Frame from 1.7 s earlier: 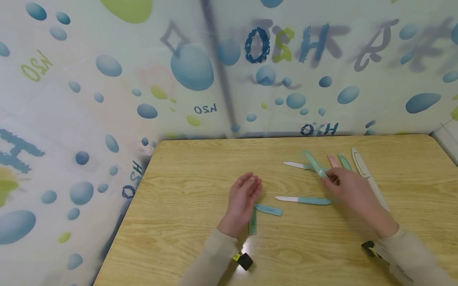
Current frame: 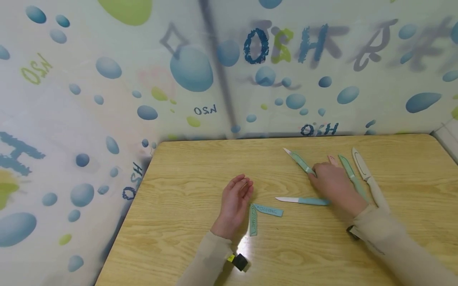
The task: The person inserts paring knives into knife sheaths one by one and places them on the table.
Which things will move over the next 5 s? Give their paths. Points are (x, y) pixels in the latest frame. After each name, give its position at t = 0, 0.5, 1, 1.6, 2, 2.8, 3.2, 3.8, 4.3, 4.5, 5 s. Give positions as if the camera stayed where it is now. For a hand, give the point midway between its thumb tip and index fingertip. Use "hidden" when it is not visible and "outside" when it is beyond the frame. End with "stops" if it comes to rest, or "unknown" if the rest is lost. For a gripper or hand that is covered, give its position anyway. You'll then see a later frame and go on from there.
green paring knife in green sheath: (308, 169) (317, 167) (331, 175) stops
blue-handled paring knife: (303, 200) (303, 200) (303, 200) (303, 200) (303, 200) (303, 200) (303, 200) (303, 200) (303, 200) (314, 202) (294, 195)
blue knife sheath: (269, 211) (269, 211) (269, 211) (269, 211) (269, 211) (269, 211) (269, 211) (269, 210) (263, 200) (262, 195) (263, 195)
left hand: (241, 178) (239, 178) (239, 179) (238, 179) (237, 179) (234, 175) (231, 177) (230, 176) (232, 176) (237, 174) (248, 177)
right hand: (309, 176) (318, 176) (332, 184) (328, 179) (330, 182) (313, 183) (294, 197) (279, 212) (272, 208) (268, 202) (292, 195)

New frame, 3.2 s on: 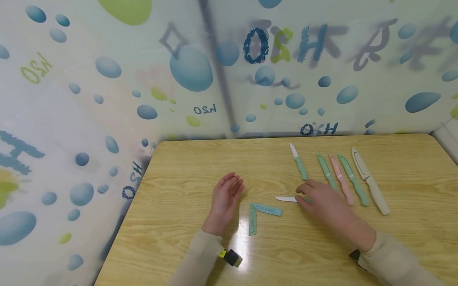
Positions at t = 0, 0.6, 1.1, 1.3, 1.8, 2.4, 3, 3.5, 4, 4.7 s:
blue-handled paring knife: (293, 199) (293, 199) (293, 199) (313, 201) (293, 195) (304, 199) stops
blue knife sheath: (268, 210) (269, 210) (262, 199) (261, 194) (262, 195) (264, 197) (259, 186) (256, 177) (248, 178) (244, 177)
left hand: (231, 176) (229, 175) (231, 175) (237, 173) (248, 177) (257, 189) (253, 189) (251, 181) (246, 169) (236, 168)
right hand: (293, 197) (278, 211) (271, 207) (267, 202) (292, 195) (315, 197) (316, 197) (317, 197) (312, 198) (309, 200)

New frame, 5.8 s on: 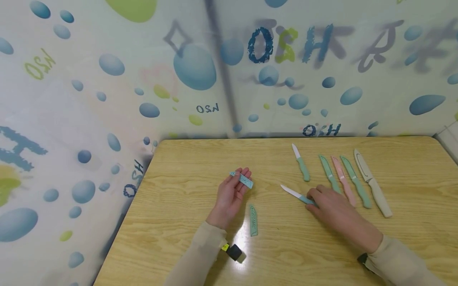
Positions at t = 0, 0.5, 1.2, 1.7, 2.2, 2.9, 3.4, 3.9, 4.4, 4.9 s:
blue-handled paring knife: (304, 199) (305, 199) (310, 192) (304, 196) (300, 200) (295, 202) (294, 202) (292, 201) (290, 200) (289, 197)
blue knife sheath: (243, 179) (243, 179) (247, 180) (254, 181) (256, 181) (259, 180) (260, 180) (263, 181) (265, 181) (268, 182)
left hand: (236, 171) (236, 171) (241, 170) (248, 171) (251, 171) (253, 172) (254, 171) (258, 173) (259, 173) (263, 173)
right hand: (303, 203) (305, 203) (309, 194) (301, 200) (295, 204) (290, 205) (289, 206) (288, 205) (286, 203) (284, 202)

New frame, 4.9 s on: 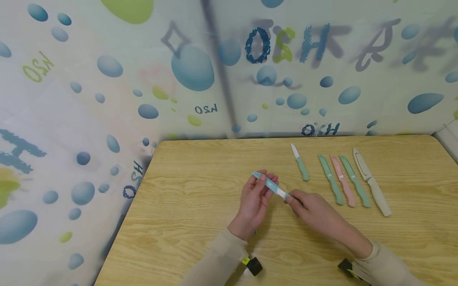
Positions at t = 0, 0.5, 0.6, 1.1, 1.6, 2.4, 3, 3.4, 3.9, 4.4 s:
blue-handled paring knife: (288, 197) (287, 196) (287, 196) (286, 195) (286, 195) (285, 194) (286, 194) (292, 194) (314, 185) (322, 178)
blue knife sheath: (266, 182) (268, 182) (268, 182) (269, 183) (270, 184) (270, 183) (272, 184) (277, 183) (301, 171) (314, 164)
left hand: (261, 173) (262, 174) (263, 174) (264, 174) (265, 174) (265, 174) (268, 176) (264, 175) (243, 171) (238, 171)
right hand: (283, 202) (283, 202) (283, 202) (282, 200) (283, 200) (285, 199) (288, 200) (292, 199) (312, 192) (320, 184)

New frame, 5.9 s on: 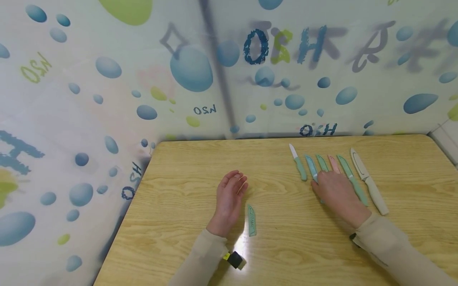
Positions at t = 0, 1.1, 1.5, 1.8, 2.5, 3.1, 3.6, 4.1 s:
green knife sheath: (252, 221) (252, 221) (252, 221) (252, 221) (251, 206) (248, 198) (249, 193) (247, 191)
left hand: (235, 174) (247, 182) (252, 198) (253, 207) (248, 206) (247, 200) (248, 196) (249, 184)

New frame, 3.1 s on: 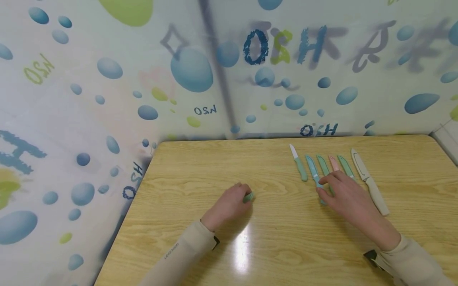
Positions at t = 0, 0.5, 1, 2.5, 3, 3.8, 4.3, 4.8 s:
green-handled paring knife with bare white blade: (298, 162) (298, 162) (298, 162) (297, 160) (295, 161) (296, 165) (298, 176) (297, 186)
green knife sheath: (248, 198) (249, 193) (246, 191) stops
left hand: (247, 200) (248, 196) (249, 184) (247, 179) (248, 180) (246, 179) stops
right hand: (316, 188) (315, 188) (311, 179) (296, 166) (296, 168) (296, 166) (295, 176) (294, 188)

